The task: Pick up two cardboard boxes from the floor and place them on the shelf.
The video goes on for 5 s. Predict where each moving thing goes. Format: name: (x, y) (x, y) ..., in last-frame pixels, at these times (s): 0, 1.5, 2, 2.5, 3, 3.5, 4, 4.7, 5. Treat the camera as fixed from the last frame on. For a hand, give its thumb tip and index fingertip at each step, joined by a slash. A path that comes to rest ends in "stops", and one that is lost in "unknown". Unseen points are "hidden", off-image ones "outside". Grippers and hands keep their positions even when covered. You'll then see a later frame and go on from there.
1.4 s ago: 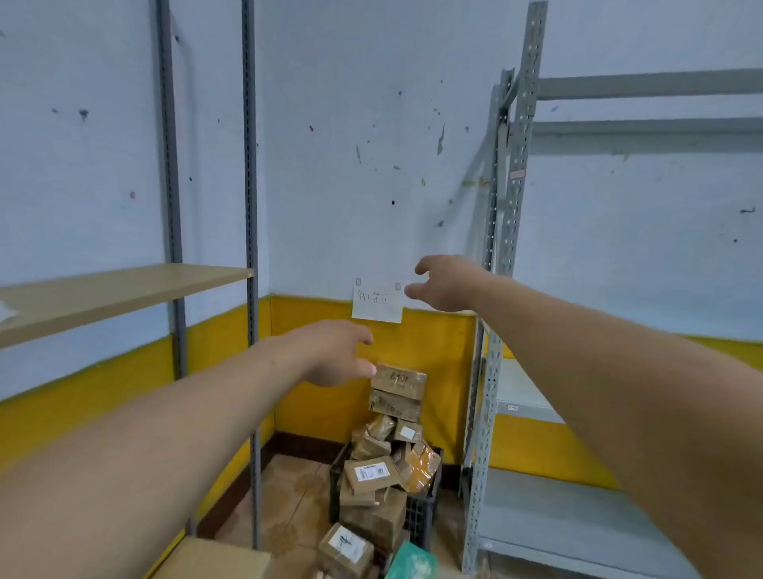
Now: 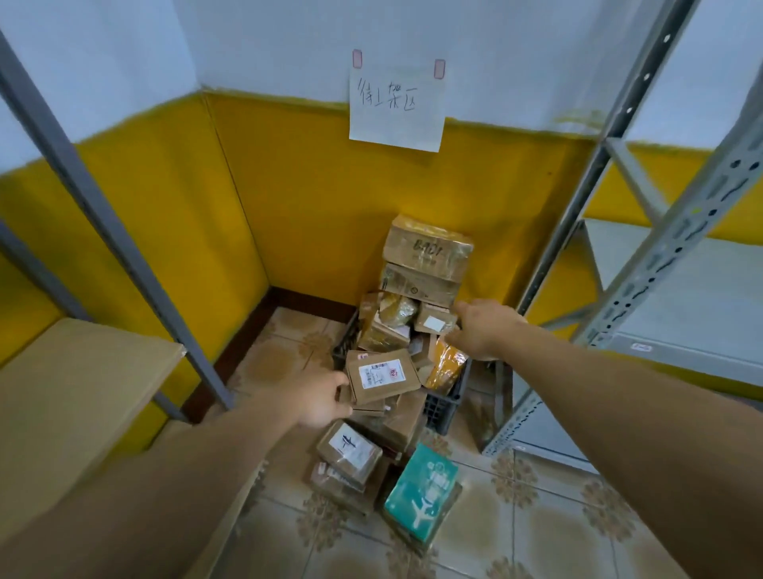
flat cardboard box with white label: (383, 375) (394, 368) (400, 335) (409, 262) (659, 325) outside outside outside outside
flat cardboard box with blue-lettered sticker: (367, 402) (361, 378) (350, 344) (324, 264) (465, 283) outside outside outside outside
left hand: (352, 407)/(352, 378) (352, 390)/(343, 387) (335, 363)/(328, 355) (303, 295)/(275, 268) (404, 301)/(374, 232) outside outside outside outside
right hand: (441, 333)/(452, 304) (393, 361)/(403, 350) (411, 328)/(428, 313) (421, 264)/(464, 226) (664, 333)/outside unknown

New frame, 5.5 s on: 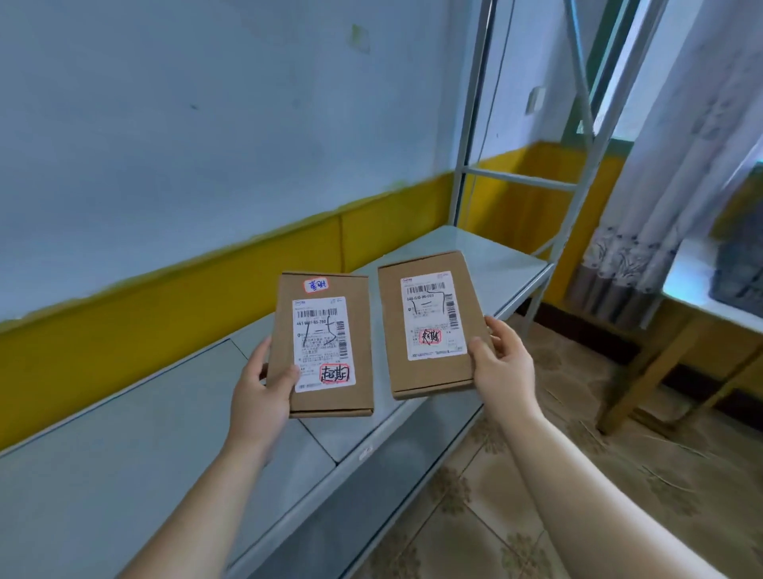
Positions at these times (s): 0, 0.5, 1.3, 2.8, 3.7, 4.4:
flat cardboard box with white label: (432, 322) (389, 310) (372, 313) (382, 298) (385, 298) (411, 321)
flat cardboard box with blue-lettered sticker: (322, 343) (310, 351) (307, 344) (274, 326) (285, 313) (285, 315)
left hand: (293, 365)/(275, 332) (293, 366)/(270, 347) (348, 354)/(305, 354) (263, 354)/(265, 326) (309, 336)/(288, 316) (399, 361)/(385, 352)
right hand: (473, 332)/(483, 312) (418, 305)/(416, 296) (396, 305)/(393, 296) (381, 315)/(383, 297) (384, 314)/(386, 298) (429, 334)/(426, 305)

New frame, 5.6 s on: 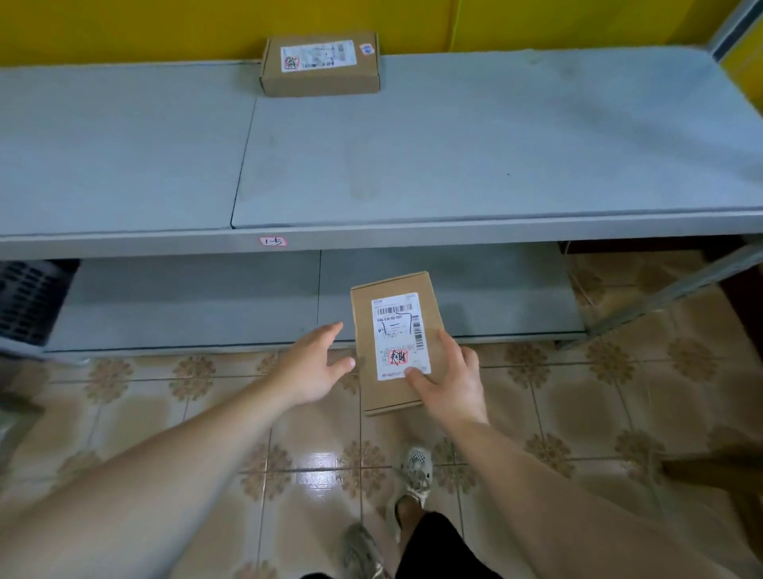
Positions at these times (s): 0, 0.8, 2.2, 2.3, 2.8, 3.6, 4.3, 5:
flat cardboard box with white label: (398, 341) (373, 297) (378, 279) (380, 275) (381, 268) (374, 258) (364, 248) (364, 248)
left hand: (352, 355)/(339, 317) (334, 310)/(324, 292) stops
right hand: (412, 364)/(436, 323) (376, 307)/(390, 290) (369, 303)/(370, 282) (369, 297)/(370, 277) (359, 289)/(365, 268) (348, 276)/(350, 257) (339, 262)/(339, 244) (338, 260)/(326, 251)

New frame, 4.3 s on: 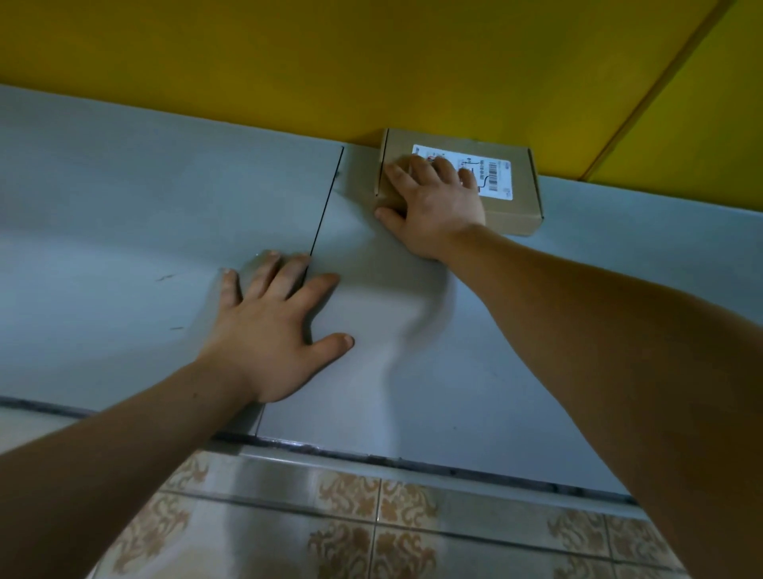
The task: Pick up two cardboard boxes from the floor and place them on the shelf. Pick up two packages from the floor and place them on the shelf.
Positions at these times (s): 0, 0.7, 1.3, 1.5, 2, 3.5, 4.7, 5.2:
right hand: (380, 206)/(391, 161) (380, 201)/(353, 168) (377, 204)/(372, 183) (372, 203)/(372, 185) (370, 200)/(367, 170) unknown

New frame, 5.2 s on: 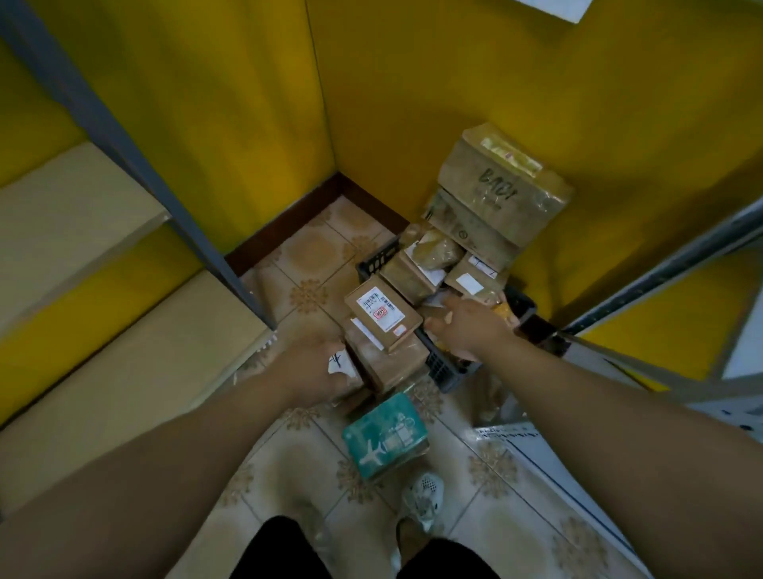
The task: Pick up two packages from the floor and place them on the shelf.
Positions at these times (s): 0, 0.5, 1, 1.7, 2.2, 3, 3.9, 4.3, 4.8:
flat cardboard box with red-bordered sticker: (383, 312) (383, 312) (380, 316) (371, 321) (341, 334) (281, 373) (275, 382) (239, 336) (296, 439)
small tape-wrapped package marked 1-4: (341, 367) (341, 367) (341, 367) (341, 367) (341, 367) (332, 363) (321, 368) (310, 341) outside
large taped cardboard box marked 1-5: (390, 355) (390, 355) (390, 355) (385, 358) (391, 335) (376, 341) stops
left hand: (351, 380)/(348, 359) (349, 313)/(349, 299) (355, 312)/(349, 297) (347, 319)/(345, 310) (314, 346)/(316, 341) (268, 388)/(259, 385) (260, 396)/(259, 395) (210, 348)/(215, 343) (200, 434)/(218, 354)
right hand: (426, 313)/(441, 301) (408, 317)/(422, 312) (395, 328)/(408, 321) (389, 344)/(409, 326) (360, 354)/(368, 342) (335, 382)/(358, 356) (324, 376)/(337, 361) (294, 354)/(332, 340) outside

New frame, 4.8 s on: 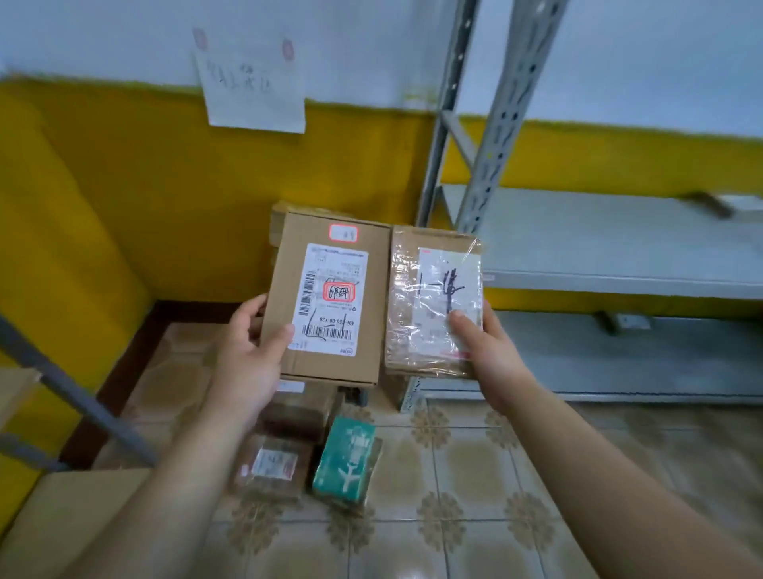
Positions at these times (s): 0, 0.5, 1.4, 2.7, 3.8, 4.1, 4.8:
flat cardboard box with red-bordered sticker: (329, 297) outside (697, 205) (522, 245) stops
small tape-wrapped package marked 1-4: (435, 301) outside outside (599, 222) (549, 184) (535, 181) (496, 173)
left hand: (287, 320)/(269, 291) outside (668, 208)/(653, 188) (533, 244)/(510, 229) (555, 235)/(511, 227) stops
right hand: (448, 314)/(457, 289) outside outside (590, 216)/(587, 207) (537, 174)/(546, 170) (524, 182)/(521, 173) (481, 173)/(483, 163)

